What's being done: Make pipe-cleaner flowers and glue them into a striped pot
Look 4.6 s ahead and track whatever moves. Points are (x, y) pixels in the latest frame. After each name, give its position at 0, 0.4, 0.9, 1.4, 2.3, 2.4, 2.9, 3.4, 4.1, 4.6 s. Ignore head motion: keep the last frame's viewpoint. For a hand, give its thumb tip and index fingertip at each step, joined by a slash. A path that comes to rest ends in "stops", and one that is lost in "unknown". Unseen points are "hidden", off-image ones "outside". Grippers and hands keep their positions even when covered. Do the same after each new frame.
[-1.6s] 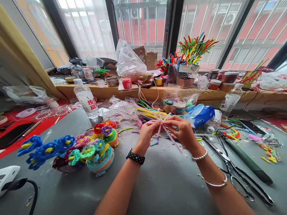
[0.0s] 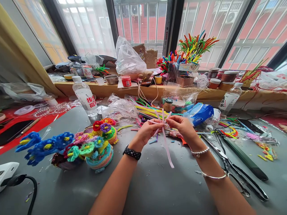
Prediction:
pink pipe-cleaner flower with spokes: (163, 124) (161, 121) (162, 122) (163, 121) (160, 120) (161, 120) (160, 120) (161, 122) (162, 122) (159, 119)
left hand: (165, 124)/(162, 124) (162, 123)/(159, 122) (162, 123)/(161, 121) (162, 122)/(163, 121) (160, 122)/(159, 120) (161, 122)/(159, 120) (163, 121)/(159, 121) (164, 123)/(160, 122) (164, 122)/(155, 116) (161, 119)/(152, 116)

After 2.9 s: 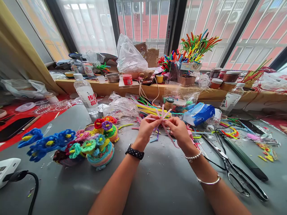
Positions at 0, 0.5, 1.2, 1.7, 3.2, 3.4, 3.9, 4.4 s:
left hand: (164, 120)/(160, 119) (165, 122)/(162, 121) (166, 121)/(157, 114) (162, 118)/(153, 115) (165, 118)/(156, 114) (165, 119)/(157, 115) (162, 118)/(159, 119) (164, 119)/(163, 120)

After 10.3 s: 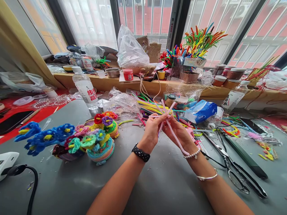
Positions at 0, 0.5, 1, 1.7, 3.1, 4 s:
left hand: (168, 116)/(163, 117) (169, 117)/(160, 113) (169, 117)/(157, 114) (168, 116)/(157, 116) (167, 115)/(159, 115) (169, 117)/(162, 114)

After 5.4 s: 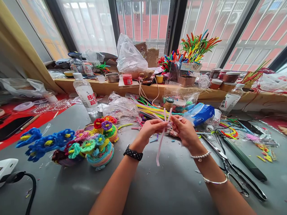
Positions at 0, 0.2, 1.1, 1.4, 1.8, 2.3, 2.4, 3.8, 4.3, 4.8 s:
left hand: (168, 123)/(168, 125) (164, 119)/(164, 121) (163, 119)/(163, 120) (164, 118)/(164, 119) (165, 120)/(166, 120) (165, 120)/(165, 121) (166, 120)/(166, 121) (168, 122)/(170, 124) stops
right hand: (171, 117)/(171, 120) (168, 119)/(168, 121) (165, 120)/(163, 125) (167, 120)/(165, 120) (167, 121)/(165, 121) (166, 121)/(165, 120) (169, 120)/(167, 120) (177, 116)/(176, 116) (172, 122)/(168, 120) (172, 123)/(167, 122)

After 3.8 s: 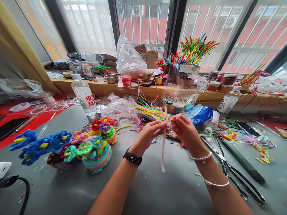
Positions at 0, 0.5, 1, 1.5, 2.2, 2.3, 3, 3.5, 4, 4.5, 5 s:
right hand: (176, 118)/(175, 118) (171, 124)/(167, 121) (171, 125)/(166, 124) (170, 126)/(165, 126) (170, 123)/(168, 126) (170, 122)/(169, 125) (170, 124)/(172, 129) (169, 124)/(172, 129) (169, 121)/(169, 122) (171, 123)/(169, 120) (171, 127)/(167, 126)

